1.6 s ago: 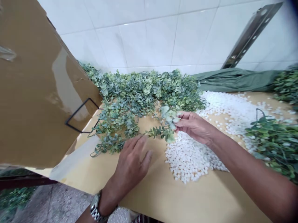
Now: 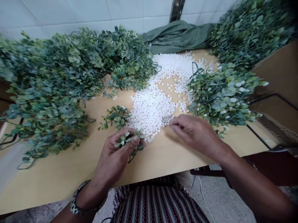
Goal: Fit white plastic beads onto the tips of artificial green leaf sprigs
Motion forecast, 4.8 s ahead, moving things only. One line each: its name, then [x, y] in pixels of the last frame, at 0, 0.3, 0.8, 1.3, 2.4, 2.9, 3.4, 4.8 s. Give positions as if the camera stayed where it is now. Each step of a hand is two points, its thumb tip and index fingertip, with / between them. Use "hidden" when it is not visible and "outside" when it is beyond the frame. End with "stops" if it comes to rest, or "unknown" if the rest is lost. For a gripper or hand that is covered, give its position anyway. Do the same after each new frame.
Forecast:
green leaf sprig with looped stem: [129, 142] [138, 146] [144, 143] [149, 146] stops
white plastic bead: hidden hidden [171, 132] [167, 144] [164, 148] [163, 147] [163, 147] [161, 144]
left hand: [141, 135]/[138, 136] [147, 143]/[145, 149] [156, 140]/[156, 143] [161, 145]/[165, 148] [159, 146]/[163, 150] [159, 146]/[163, 151] [158, 146]/[162, 151] [162, 148]/[157, 130]
right hand: [172, 128]/[169, 130] [181, 122]/[180, 125] [172, 132]/[172, 135] [166, 144]/[165, 144] [163, 147]/[164, 148] [163, 148]/[163, 148] [162, 146]/[163, 147] [161, 140]/[165, 141]

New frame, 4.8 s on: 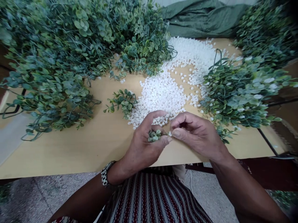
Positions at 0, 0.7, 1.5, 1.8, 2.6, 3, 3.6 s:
green leaf sprig with looped stem: [156, 135] [162, 134] [152, 131] [153, 133] [158, 136] [162, 132] [160, 131]
white plastic bead: hidden hidden [174, 136] [173, 135] [175, 129] [175, 124] [172, 123]
left hand: [171, 137]/[167, 118] [173, 140]/[169, 134] [160, 128]/[158, 129] [160, 131]/[159, 132] [165, 134]/[166, 136] [171, 128]/[172, 132] [169, 128]/[172, 133]
right hand: [171, 129]/[174, 131] [171, 129]/[172, 134] [181, 135]/[174, 135] [182, 137]/[175, 139] [177, 131]/[177, 136] [175, 125]/[177, 130] [174, 124]/[175, 128]

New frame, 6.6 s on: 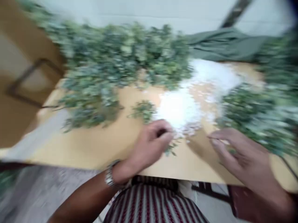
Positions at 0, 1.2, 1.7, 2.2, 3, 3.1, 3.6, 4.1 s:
green leaf sprig with looped stem: [170, 147] hidden hidden [177, 148] [178, 153] stops

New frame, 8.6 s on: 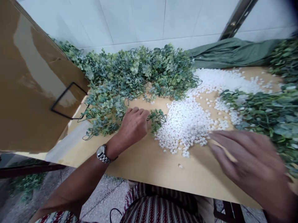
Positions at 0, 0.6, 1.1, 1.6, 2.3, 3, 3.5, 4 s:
green leaf sprig: [156, 119] [160, 118] [161, 137] [145, 138] [157, 145] [174, 155] [181, 154] [185, 156]
white plastic bead: [181, 166] [181, 166] [181, 166] [181, 166] [186, 160] [192, 153] [196, 154] [198, 153]
left hand: [143, 120]/[146, 121] [167, 158]/[172, 151] [173, 144]/[172, 140] [163, 139]/[161, 137] [174, 146]/[171, 148] [188, 159]/[191, 170] [194, 159]/[196, 169] [199, 159]/[200, 169]
right hand: [212, 147]/[210, 139] [180, 116]/[172, 109] [174, 169]/[165, 155] [207, 157]/[202, 158] [185, 167]/[184, 171] [195, 152]/[198, 160] [200, 154]/[199, 159] [202, 153]/[203, 159]

